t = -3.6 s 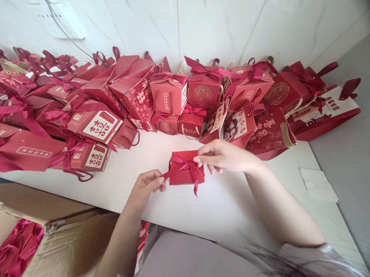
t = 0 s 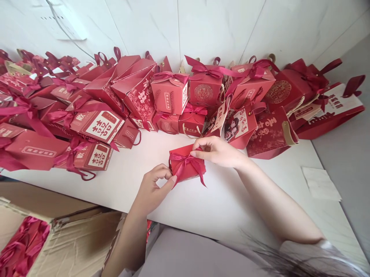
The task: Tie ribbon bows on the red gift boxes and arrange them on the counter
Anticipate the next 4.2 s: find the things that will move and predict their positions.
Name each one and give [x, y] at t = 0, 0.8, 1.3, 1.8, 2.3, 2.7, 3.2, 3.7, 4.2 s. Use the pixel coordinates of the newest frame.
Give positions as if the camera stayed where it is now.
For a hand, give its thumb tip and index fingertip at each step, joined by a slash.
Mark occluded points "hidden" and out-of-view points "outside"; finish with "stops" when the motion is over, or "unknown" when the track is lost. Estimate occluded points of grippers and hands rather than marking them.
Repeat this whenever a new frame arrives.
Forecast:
small red gift box with ribbon bow: [187, 164] [184, 168] [183, 168] [182, 168] [181, 171] [182, 174] [174, 171] [176, 172] [173, 168]
left hand: [175, 177]/[168, 187] [185, 174]/[184, 157] [183, 169]/[185, 163] [167, 170]/[164, 178] [162, 170]/[165, 179] [162, 170]/[161, 179] [151, 162]/[152, 166] [154, 163]/[155, 169] [156, 171]/[156, 179]
right hand: [191, 154]/[195, 158] [188, 156]/[195, 160] [189, 151]/[198, 157] [190, 161]/[196, 167] [187, 166]/[192, 167] [186, 167]/[193, 169] [184, 173]/[193, 178] [185, 172]/[194, 177] [181, 172]/[188, 176]

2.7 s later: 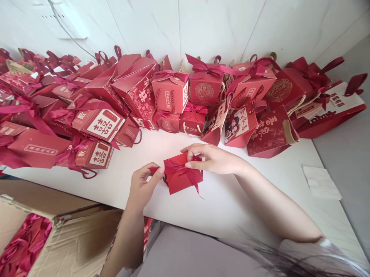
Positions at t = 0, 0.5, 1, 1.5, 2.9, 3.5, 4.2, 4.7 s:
small red gift box with ribbon bow: [183, 172] [174, 169] [177, 170] [174, 166] [180, 165] [181, 165] [180, 169] [171, 179]
left hand: [163, 168]/[162, 177] [152, 160]/[153, 164] [155, 161]/[156, 167] [157, 169]/[157, 177] [164, 162]/[159, 154] [175, 164]/[177, 163] [169, 167]/[177, 170] [150, 168]/[158, 168]
right hand: [187, 165]/[193, 167] [185, 171]/[193, 176] [185, 170]/[194, 175] [182, 170]/[189, 174] [186, 161]/[191, 165] [186, 166]/[186, 165] [184, 169]/[179, 167] [199, 157]/[194, 159]

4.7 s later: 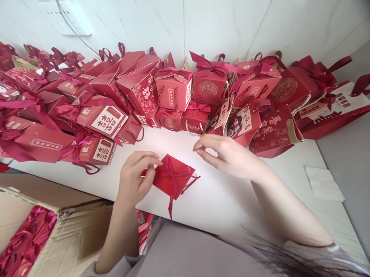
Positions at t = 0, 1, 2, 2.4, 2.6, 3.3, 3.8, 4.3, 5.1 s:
small red gift box with ribbon bow: [173, 175] [187, 169] stops
left hand: [152, 164]/[161, 164] [172, 161]/[164, 174] [165, 167]/[164, 177] [182, 164]/[177, 163] [182, 163]/[180, 163] [179, 164]/[177, 166] [172, 170]/[166, 185] [170, 170]/[165, 184] [175, 164]/[172, 166]
right hand: [201, 154]/[196, 156] [196, 169]/[210, 169] [193, 158]/[195, 159] [190, 158]/[190, 160] [190, 159]/[191, 161] [187, 156]/[191, 158] [192, 162]/[199, 161] [194, 157]/[196, 155] [198, 186]/[207, 180]

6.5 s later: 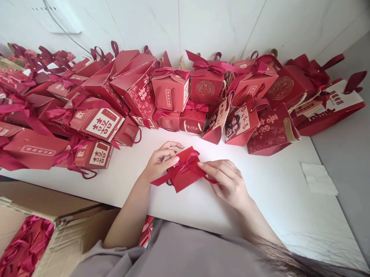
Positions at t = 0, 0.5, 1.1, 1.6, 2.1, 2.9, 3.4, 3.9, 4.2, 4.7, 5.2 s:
left hand: [178, 157]/[174, 167] [178, 156]/[171, 168] [175, 158]/[168, 169] [176, 161]/[168, 170] [178, 159]/[177, 169] [173, 151]/[175, 167] [185, 163]/[175, 168] [187, 167]/[176, 168] [188, 168]/[177, 168] [181, 161]/[175, 169] [189, 179]/[179, 171]
right hand: [213, 175]/[199, 166] [210, 180]/[200, 172] [214, 179]/[203, 174] [214, 179]/[205, 176] [208, 189]/[202, 178] [171, 201]/[164, 189] [191, 200]/[182, 201] [191, 202]/[184, 208] [190, 208]/[186, 215] [210, 181]/[204, 189] [192, 147]/[187, 157]

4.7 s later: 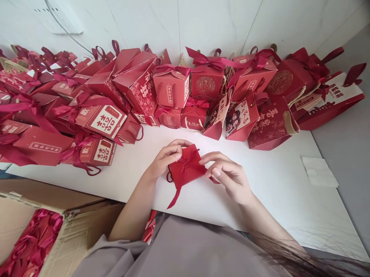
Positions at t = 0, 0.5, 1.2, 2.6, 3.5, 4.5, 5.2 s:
small red gift box with ribbon bow: [186, 166] [186, 167] [186, 167] [188, 160] [187, 161] [186, 159] [186, 158]
left hand: [182, 154]/[177, 162] [191, 173]/[181, 165] [192, 174]/[180, 163] [190, 165]/[178, 158] [190, 165]/[177, 160] [189, 167]/[177, 160] [185, 159]/[174, 159]
right hand: [211, 172]/[205, 180] [193, 141]/[189, 151] [199, 163]/[196, 162] [201, 148]/[194, 149] [195, 148]/[187, 149] [193, 157]/[199, 162] [195, 152]/[198, 161]

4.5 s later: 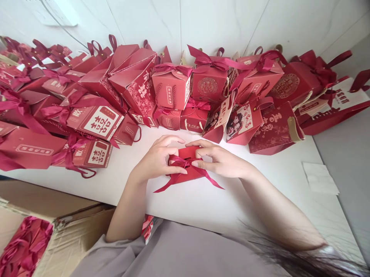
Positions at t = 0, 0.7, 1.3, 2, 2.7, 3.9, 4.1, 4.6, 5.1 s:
left hand: [189, 173]/[176, 165] [185, 165]/[173, 164] [175, 152]/[173, 159] [188, 166]/[176, 162] [189, 160]/[187, 159] [186, 158]/[184, 158] stops
right hand: [194, 164]/[200, 169] [196, 158]/[199, 168] [196, 155]/[198, 167] [196, 151]/[194, 163] [193, 149]/[198, 158] [206, 180]/[211, 194] [211, 183]/[219, 193] [208, 173]/[203, 168] [207, 187]/[199, 185]

